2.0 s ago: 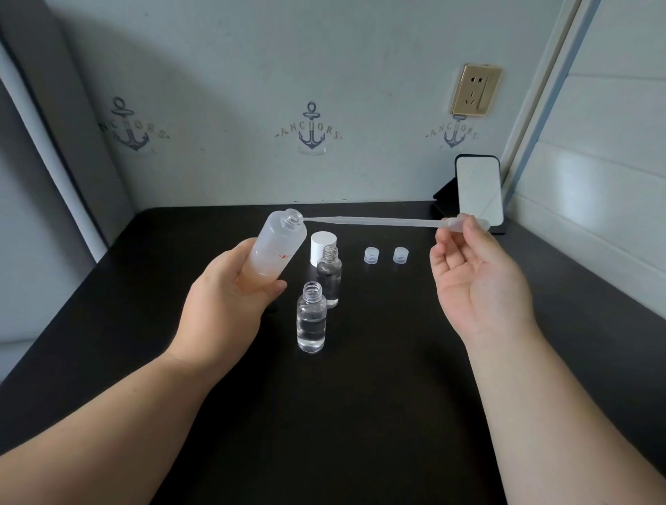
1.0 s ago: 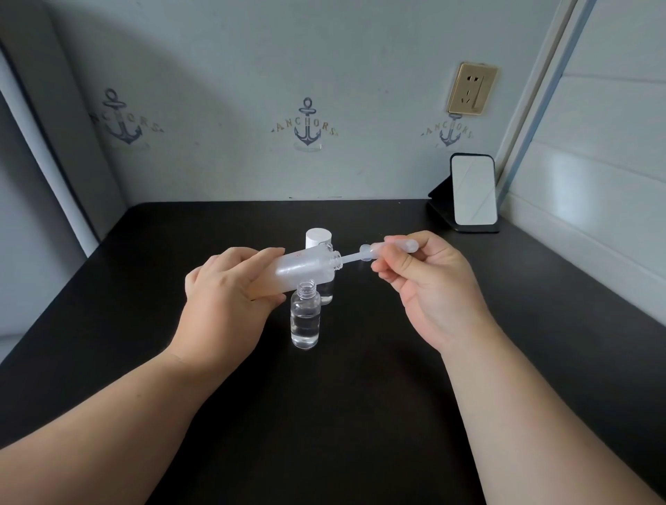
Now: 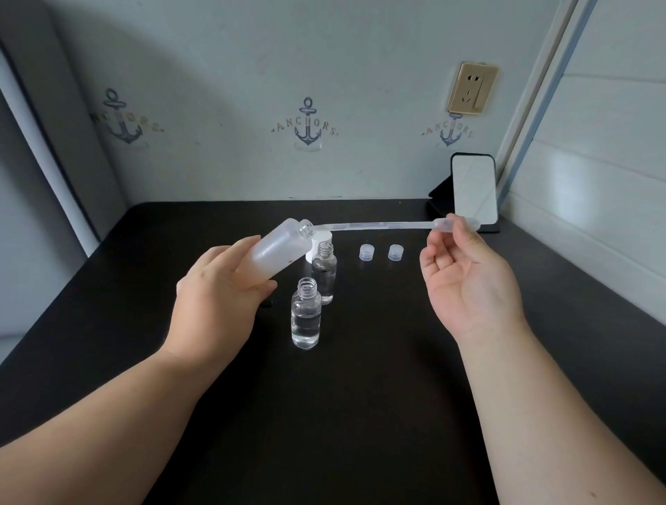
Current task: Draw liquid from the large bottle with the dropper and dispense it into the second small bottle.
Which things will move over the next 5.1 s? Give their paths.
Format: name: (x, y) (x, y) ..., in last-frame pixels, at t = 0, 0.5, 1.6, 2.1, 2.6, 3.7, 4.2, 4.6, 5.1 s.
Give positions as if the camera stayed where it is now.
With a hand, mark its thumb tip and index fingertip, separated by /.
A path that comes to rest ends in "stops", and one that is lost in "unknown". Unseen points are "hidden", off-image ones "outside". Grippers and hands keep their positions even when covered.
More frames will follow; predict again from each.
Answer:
large frosted orange bottle: (266, 257) (250, 251) (250, 250) (250, 250) (250, 250) (250, 250) (250, 249) (268, 250) (274, 260)
plastic dropper: (389, 225) (393, 234) (394, 250) (401, 250) (400, 250) (400, 240) (390, 228) (393, 217) (401, 226)
left hand: (268, 280)/(259, 236) (273, 267)/(248, 241) (327, 339)/(317, 298) (319, 328)/(323, 289) (318, 327)/(317, 284) (311, 305)/(307, 285) (274, 267)/(242, 233) (280, 276)/(270, 248) (272, 285)/(270, 244)
right hand: (450, 221)/(446, 219) (453, 222)/(449, 220) (453, 221)/(450, 223) (456, 216)/(464, 222) (456, 217)/(463, 222) (460, 221)/(456, 220) (450, 222)/(450, 222) (458, 218)/(455, 220) (460, 219)/(463, 223)

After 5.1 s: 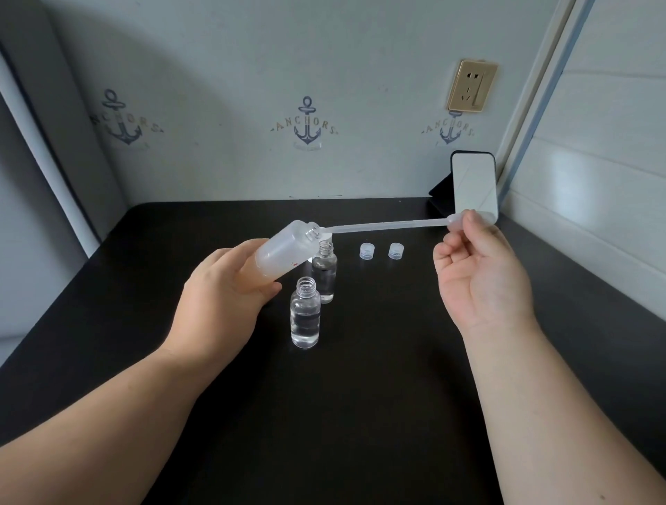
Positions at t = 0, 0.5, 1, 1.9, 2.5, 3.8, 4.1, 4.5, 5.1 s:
large frosted orange bottle: (274, 259) (289, 272) (283, 268) (254, 245) (251, 250) stops
plastic dropper: (401, 224) (353, 256) (359, 245) (399, 220) (396, 244) stops
left hand: (272, 284)/(270, 243) (283, 296)/(276, 249) (282, 291)/(271, 244) (271, 268)/(253, 246) (271, 262)/(238, 233) (319, 333)/(305, 323) (319, 333)/(308, 322) (318, 334)/(306, 322) (320, 334)/(312, 319)
right hand: (460, 217)/(463, 221) (393, 240)/(399, 237) (411, 235)/(406, 227) (463, 218)/(459, 218) (455, 219)/(451, 220) (450, 213)/(461, 220) (451, 214)/(460, 219) (450, 215)/(459, 216) (448, 220)/(459, 213)

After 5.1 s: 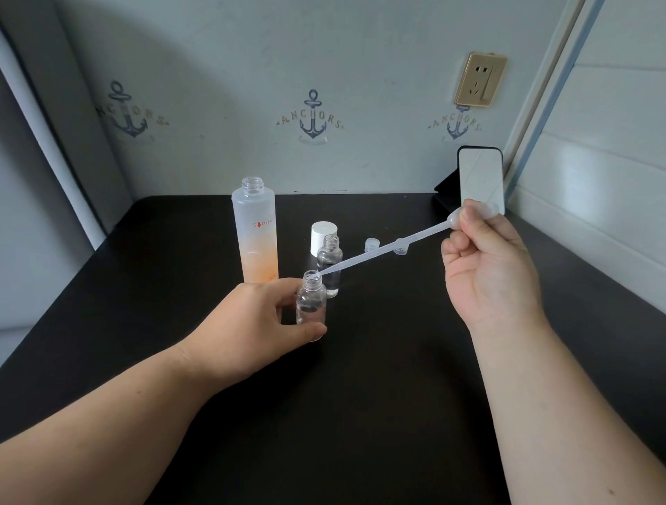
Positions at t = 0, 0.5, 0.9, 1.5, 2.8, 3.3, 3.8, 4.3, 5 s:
large frosted orange bottle: (257, 243) (257, 243) (257, 243) (274, 242) (291, 266) (276, 250) (252, 240) stops
plastic dropper: (406, 241) (405, 232) (392, 223) (396, 202) (355, 249) (400, 219) (405, 233) (405, 240) (405, 240)
left hand: (325, 328)/(317, 313) (322, 304)/(315, 284) (277, 259)/(239, 218) (284, 267)/(280, 241) (287, 288)/(283, 242) (274, 274)/(263, 229) (274, 256)/(249, 230) (235, 262)/(219, 217) (324, 320)/(315, 311)
right hand: (456, 215)/(467, 208) (469, 212)/(467, 211) (456, 212)/(452, 214) (470, 205)/(468, 207) (397, 237)/(396, 231) (460, 212)/(455, 213) (464, 214)/(462, 215) (461, 213)/(463, 217) (459, 211)/(467, 217)

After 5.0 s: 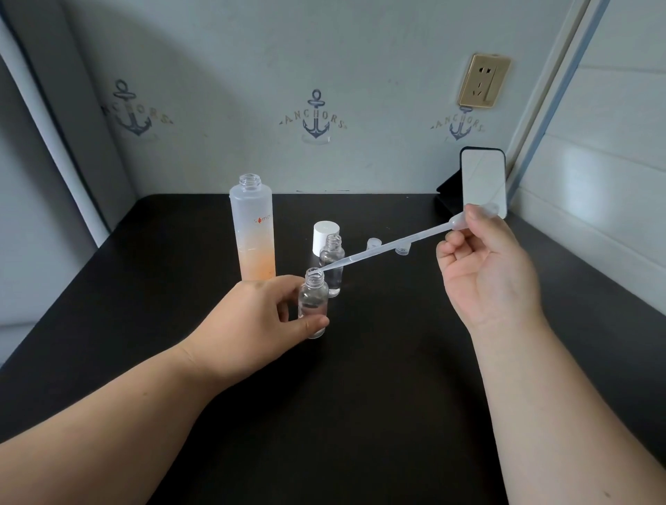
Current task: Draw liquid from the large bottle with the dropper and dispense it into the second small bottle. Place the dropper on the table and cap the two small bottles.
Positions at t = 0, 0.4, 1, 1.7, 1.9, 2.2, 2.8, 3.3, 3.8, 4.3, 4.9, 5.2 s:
plastic dropper: (407, 239) (407, 238) (407, 240) (408, 233) (414, 240) (392, 246) (339, 342) (328, 361) (340, 369) stops
small clear bottle: (313, 303) (314, 302) (314, 303) (314, 292) (312, 287) (312, 289) (311, 288) (311, 288) (312, 284) (311, 284) (326, 293) (332, 296)
small translucent cap: (374, 246) (374, 246) (374, 246) (374, 246) (374, 246) (374, 246) (374, 246) (374, 246) (374, 246) (373, 245) (365, 253) (360, 258)
left hand: (325, 319)/(317, 309) (326, 320)/(319, 311) (325, 320)/(320, 312) (324, 307)/(318, 291) (324, 301)/(315, 281) (304, 298)/(302, 268) (273, 268)/(275, 263) (306, 276)/(289, 266) (323, 285)/(297, 261) (327, 284)/(305, 265) (339, 292)/(319, 279) (346, 294)/(326, 280)
right hand: (461, 211)/(469, 217) (460, 211)/(469, 213) (458, 216)/(466, 210) (465, 213)/(467, 214) (469, 215)/(474, 215) (450, 221)/(450, 212) (397, 320)/(398, 301) (392, 359)/(386, 345) (379, 290)/(379, 276) (372, 253)/(372, 223) (373, 264)/(363, 253) (363, 245)/(357, 238)

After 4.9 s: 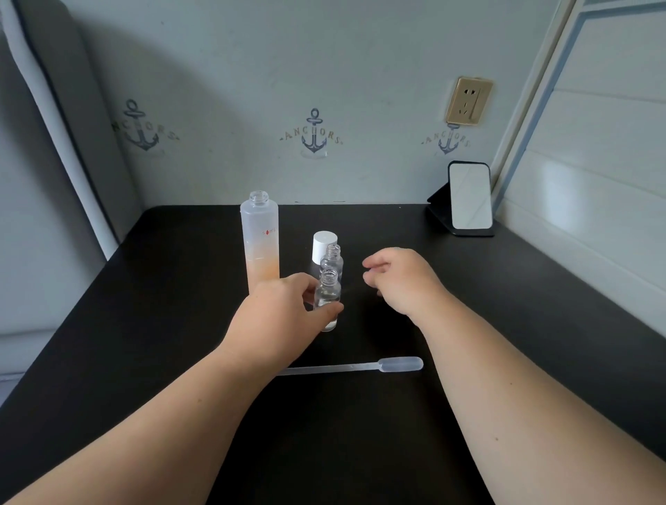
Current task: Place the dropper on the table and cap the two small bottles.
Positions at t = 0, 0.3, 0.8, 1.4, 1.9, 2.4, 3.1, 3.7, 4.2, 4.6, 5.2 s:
small clear bottle: (328, 299) (334, 301) (337, 297) (339, 298) (340, 298) (340, 299) (339, 298) (341, 299) (363, 287) (368, 273) (370, 270)
small translucent cap: (363, 261) (359, 266) (349, 275) (354, 275) (352, 276) (355, 278) (353, 277) (353, 276) (374, 259) (373, 247) (376, 245)
left hand: (340, 297)/(321, 286) (346, 300)/(327, 286) (349, 303)/(340, 292) (352, 304)/(346, 301) (351, 303)/(347, 298) (351, 305)/(348, 301) (351, 303)/(348, 299) (352, 303)/(346, 298) (346, 296)/(328, 277) (335, 295)/(324, 288) (346, 304)/(316, 269)
right hand: (370, 271)/(360, 262) (362, 254)/(355, 249) (355, 274)/(341, 256) (347, 274)/(345, 250) (358, 272)/(345, 253) (350, 272)/(342, 258) (351, 276)/(343, 260) (347, 279)/(342, 262) (370, 260)/(363, 241) (373, 246)/(365, 229) (402, 257)/(398, 241)

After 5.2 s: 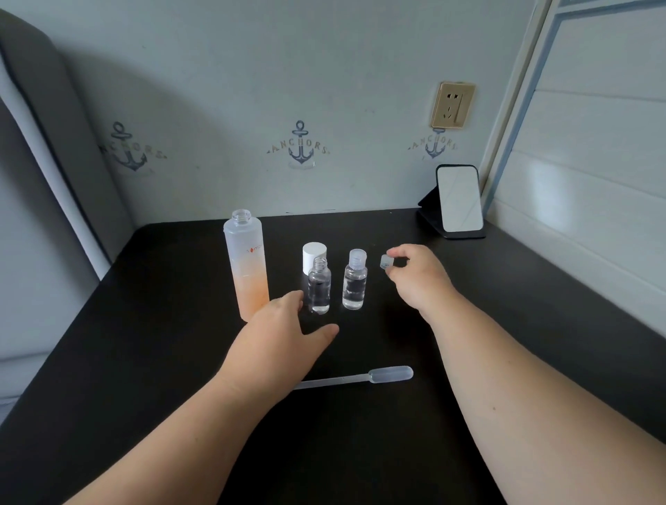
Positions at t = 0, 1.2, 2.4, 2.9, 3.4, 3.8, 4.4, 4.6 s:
small clear bottle: (318, 285) (323, 283) (330, 316) stops
small translucent cap: (386, 261) (384, 232) (342, 290) stops
left hand: (334, 316)/(304, 282) (329, 287)/(311, 280) (341, 323)/(334, 313) (343, 322)/(338, 309) (344, 322)/(338, 310) (344, 320)/(338, 310) (344, 323)/(341, 307) (344, 323)/(341, 306)
right hand: (391, 264)/(387, 249) (391, 226)/(385, 212) (343, 294)/(339, 271) (348, 286)/(339, 263) (344, 292)/(338, 276) stops

